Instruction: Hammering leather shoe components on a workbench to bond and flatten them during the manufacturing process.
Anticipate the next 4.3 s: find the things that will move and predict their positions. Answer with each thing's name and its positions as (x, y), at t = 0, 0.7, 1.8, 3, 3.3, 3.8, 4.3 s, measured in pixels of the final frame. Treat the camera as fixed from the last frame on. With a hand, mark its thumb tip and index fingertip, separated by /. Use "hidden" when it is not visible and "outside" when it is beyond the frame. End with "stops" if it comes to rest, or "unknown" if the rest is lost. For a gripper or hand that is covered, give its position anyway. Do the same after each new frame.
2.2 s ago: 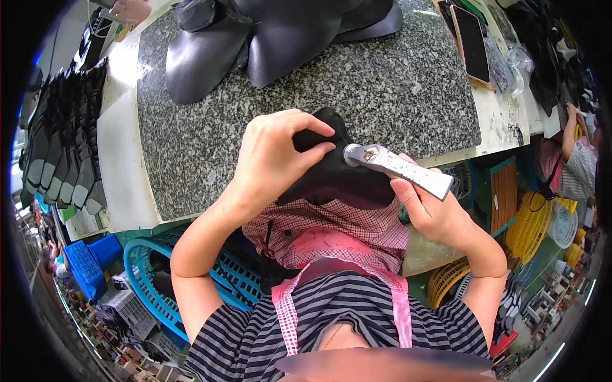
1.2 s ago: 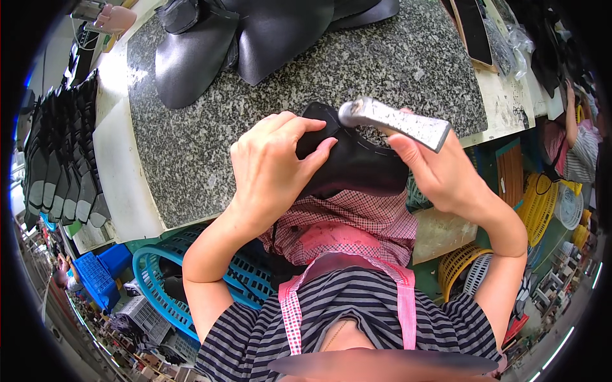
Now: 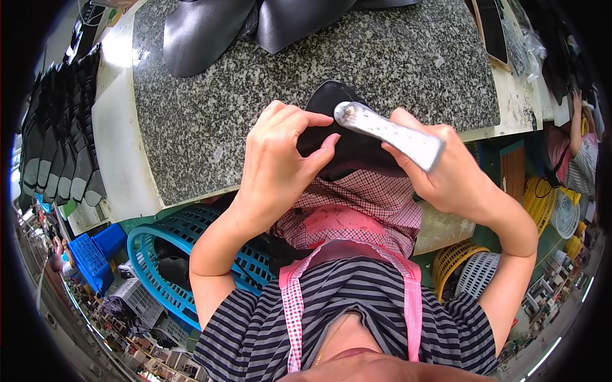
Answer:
steel hammer with wooden handle: (387, 132) (373, 132) (421, 92) (410, 95) (414, 89) (414, 92) (436, 89)
black leather shoe upper: (349, 143) (342, 146) (389, 124) (387, 123) (385, 122) (383, 124) (385, 118)
left hand: (328, 137)/(323, 120) (318, 149)/(314, 136) (352, 117)/(354, 101) (354, 121)/(346, 104) (340, 122)/(345, 110) (344, 125)/(339, 106) (348, 126)/(337, 108)
right hand: (396, 150)/(394, 137) (387, 153)/(392, 149) (417, 112)/(407, 106) (406, 117)/(404, 115) (410, 111)/(406, 116) (410, 112)/(400, 108) (428, 109)/(418, 94)

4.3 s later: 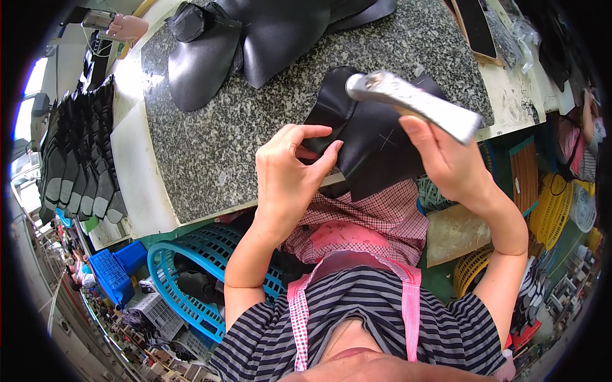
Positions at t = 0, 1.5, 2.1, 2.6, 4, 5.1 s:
steel hammer with wooden handle: (411, 100) (389, 106) (413, 109) (378, 131) (356, 148) (453, 114)
black leather shoe upper: (371, 134) (364, 138) (367, 133) (364, 144) (367, 121) (367, 164)
left hand: (336, 146)/(325, 130) (324, 148)/(320, 134) (326, 146)/(315, 130) (326, 147)/(315, 132) (334, 159)/(313, 121) (311, 148)/(307, 152)
right hand: (404, 121)/(395, 107) (387, 126)/(381, 123) (404, 132)/(393, 105) (388, 149)/(391, 135) (376, 165)/(374, 150) (413, 140)/(437, 157)

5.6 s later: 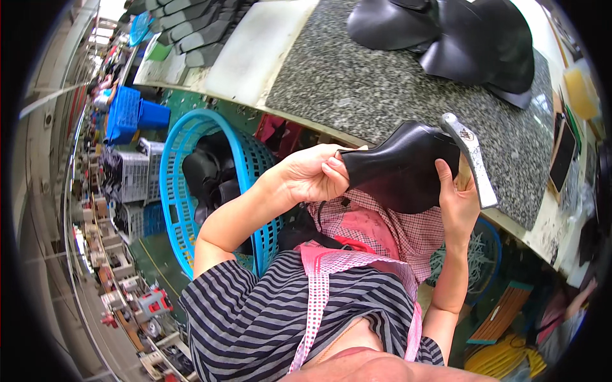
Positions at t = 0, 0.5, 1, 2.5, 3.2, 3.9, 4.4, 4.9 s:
steel hammer with wooden handle: (469, 153) (471, 144) (484, 63) (490, 186) (497, 178) (490, 155) (477, 166) (470, 159)
black leather shoe upper: (402, 167) (250, 139) (202, 157) hidden hidden hidden hidden hidden
black leather shoe upper: (392, 21) (392, 21) (392, 21) (438, 178) (440, 169) (442, 165) (439, 167) (437, 162)
left hand: (353, 151)/(369, 154) (211, 155)/(223, 145) (323, 56)/(307, 23) (438, 148)/(447, 139) (444, 145)/(443, 129) (428, 148)/(437, 126) (431, 151)/(435, 134) (417, 152)/(420, 143)
right hand: (439, 161)/(454, 143) (451, 153)/(447, 153) (483, 78)/(475, 98) (483, 196)/(484, 175) (490, 188)/(486, 174) (485, 165)/(485, 164) (477, 180)/(475, 172) (470, 172)/(472, 170)

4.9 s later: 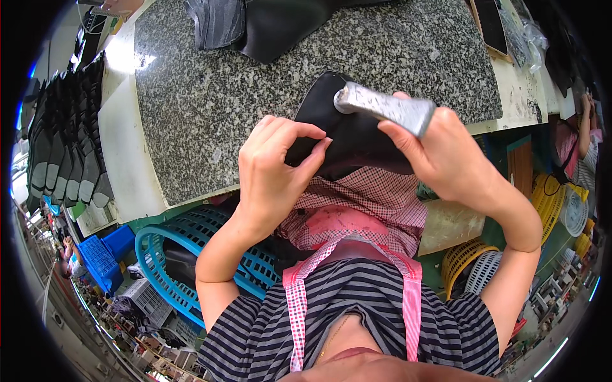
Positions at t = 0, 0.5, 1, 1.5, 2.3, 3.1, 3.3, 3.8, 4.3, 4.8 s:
steel hammer with wooden handle: (382, 106) (393, 124) (403, 106) (377, 132) (393, 140) (465, 68) (435, 83) (436, 82) (459, 89) (427, 108)
black leather shoe upper: (349, 132) (346, 135) (343, 133) (338, 140) (331, 138) (405, 107) (416, 108) (410, 108) stops
left hand: (320, 143)/(314, 134) (318, 142)/(312, 133) (305, 134)/(301, 127) (313, 141)/(306, 130) (303, 148)/(296, 131) (367, 116)/(362, 108) (379, 112)/(376, 102) (367, 109)/(364, 99) (369, 113)/(357, 98) (371, 115)/(362, 100)
right hand: (392, 123)/(393, 115) (396, 142)/(395, 131) (391, 134)/(393, 129) (376, 152)/(374, 142) (386, 159)/(381, 146) (452, 100)/(444, 84) (431, 100)/(421, 83) (430, 100)/(420, 96) (450, 109)/(442, 89) (438, 131)/(437, 120)

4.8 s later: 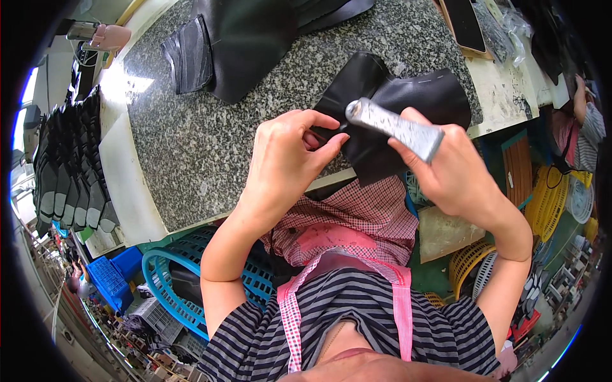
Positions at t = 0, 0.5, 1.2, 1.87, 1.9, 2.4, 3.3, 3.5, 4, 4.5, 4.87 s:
steel hammer with wooden handle: (394, 126) (397, 125) (409, 114) (383, 140) (382, 142) (374, 139) (393, 117) (451, 75) (441, 71) (397, 127) (451, 175)
black leather shoe upper: (381, 124) (378, 133) (377, 127) (383, 116) (383, 116) (381, 114) (385, 124) (387, 131) (371, 139) (358, 222) (397, 245)
left hand: (340, 139)/(330, 125) (329, 139)/(325, 118) (327, 139)/(316, 120) (324, 139)/(315, 115) (325, 140)/(316, 115) (335, 146)/(313, 95) (336, 151)/(307, 81) (336, 145)/(315, 81) (334, 117)/(347, 115) (332, 191)/(334, 185) (387, 236)/(390, 225)
right hand: (407, 148)/(405, 137) (389, 145)/(383, 131) (399, 139)/(398, 130) (388, 150)/(386, 134) (382, 153)/(379, 138) (380, 161)/(380, 153) (390, 137)/(382, 117) (448, 104)/(433, 117) (402, 108)/(410, 76) (366, 206)/(367, 163) (412, 202)/(420, 214)

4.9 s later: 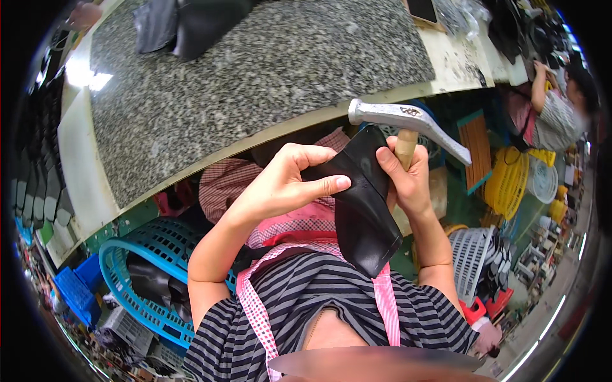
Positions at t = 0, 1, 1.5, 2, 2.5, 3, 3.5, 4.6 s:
steel hammer with wooden handle: (409, 124) (395, 161) (453, 116) (333, 14) (433, 76) (403, 72) (366, 34) (384, 36)
black leather shoe upper: (361, 199) (363, 220) (284, 97) (286, 105) (342, 155) (319, 163) (152, 283) (148, 271)
left hand: (350, 186)/(351, 177) (366, 189)/(362, 174) (245, 111)/(223, 83) (233, 91)/(252, 92) (312, 104)/(335, 127) (287, 155)/(288, 145) (153, 310)/(148, 311) (127, 300)/(122, 306)
right hand: (372, 154)/(381, 167) (378, 180)/(364, 189) (458, 133)/(418, 123) (307, 53)/(324, 35) (394, 106)/(415, 107) (374, 107)/(388, 99) (348, 72)/(353, 55) (367, 67)/(369, 51)

